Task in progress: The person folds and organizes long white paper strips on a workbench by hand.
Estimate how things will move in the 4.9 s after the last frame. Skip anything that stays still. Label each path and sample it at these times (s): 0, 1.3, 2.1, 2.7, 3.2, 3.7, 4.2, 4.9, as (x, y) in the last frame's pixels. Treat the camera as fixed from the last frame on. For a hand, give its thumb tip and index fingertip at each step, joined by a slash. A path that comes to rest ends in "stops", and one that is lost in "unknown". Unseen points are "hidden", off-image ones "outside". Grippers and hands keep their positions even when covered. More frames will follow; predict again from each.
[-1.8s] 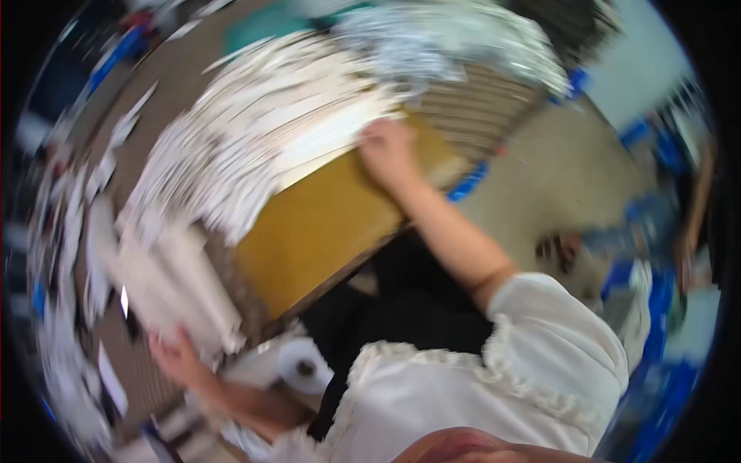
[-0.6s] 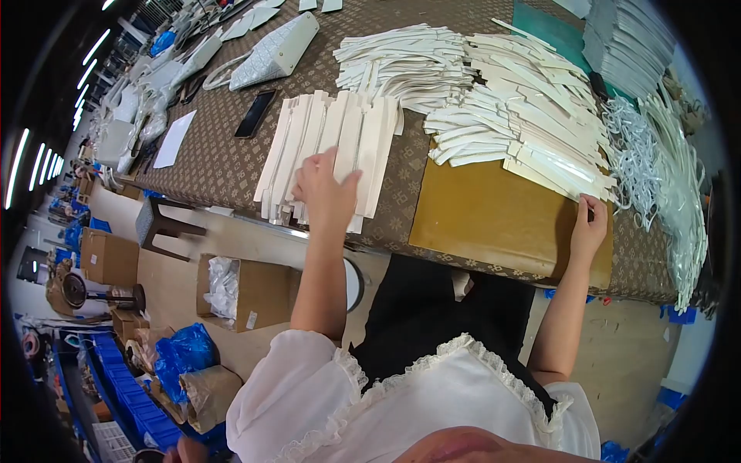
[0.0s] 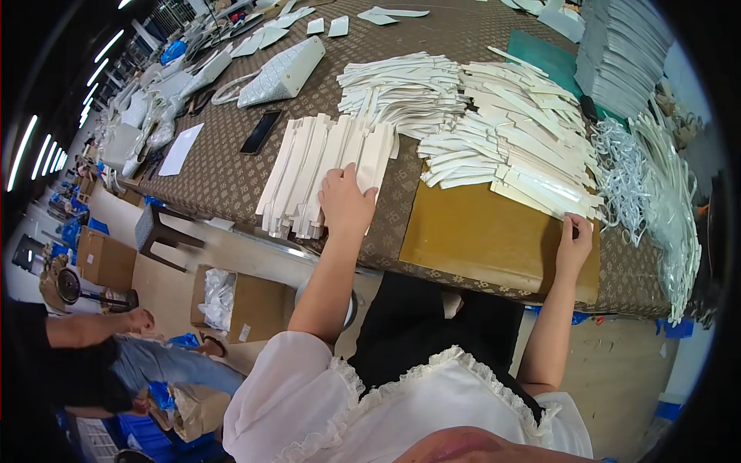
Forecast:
left hand: (370, 191)/(353, 168) (449, 215)/(443, 189) (461, 220)/(455, 201) stops

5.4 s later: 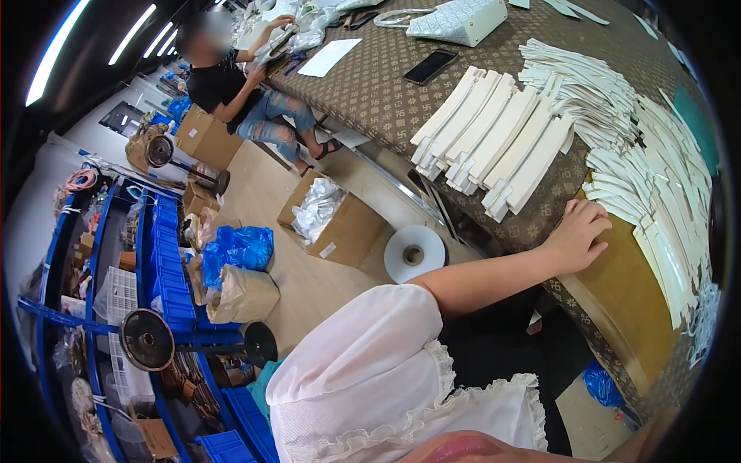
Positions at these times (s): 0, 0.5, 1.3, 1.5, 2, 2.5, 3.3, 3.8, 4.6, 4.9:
left hand: (601, 248)/(608, 231) (601, 247)/(607, 230) (116, 388)/(53, 303) (131, 441)/(68, 387) unknown

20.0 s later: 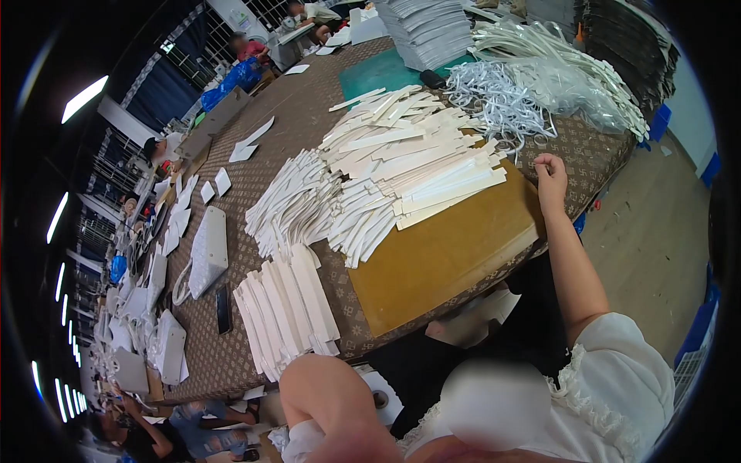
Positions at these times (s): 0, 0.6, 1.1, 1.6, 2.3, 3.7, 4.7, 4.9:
white strip with zipper-like center: hidden hidden hidden (371, 234) (369, 235) (425, 256) (444, 251) (440, 253)
left hand: outside outside (397, 226)/(381, 207) (355, 256)/(337, 249) (353, 260)/(346, 257) (391, 276)/(384, 268) (406, 283)/(396, 266) (408, 284)/(397, 265)
right hand: (537, 163)/(537, 162) (537, 163)/(537, 161) (456, 199)/(449, 184) (438, 215)/(425, 200) (439, 207)/(430, 197) (451, 240)/(439, 230) (466, 197)/(465, 188) (440, 204)/(431, 192)

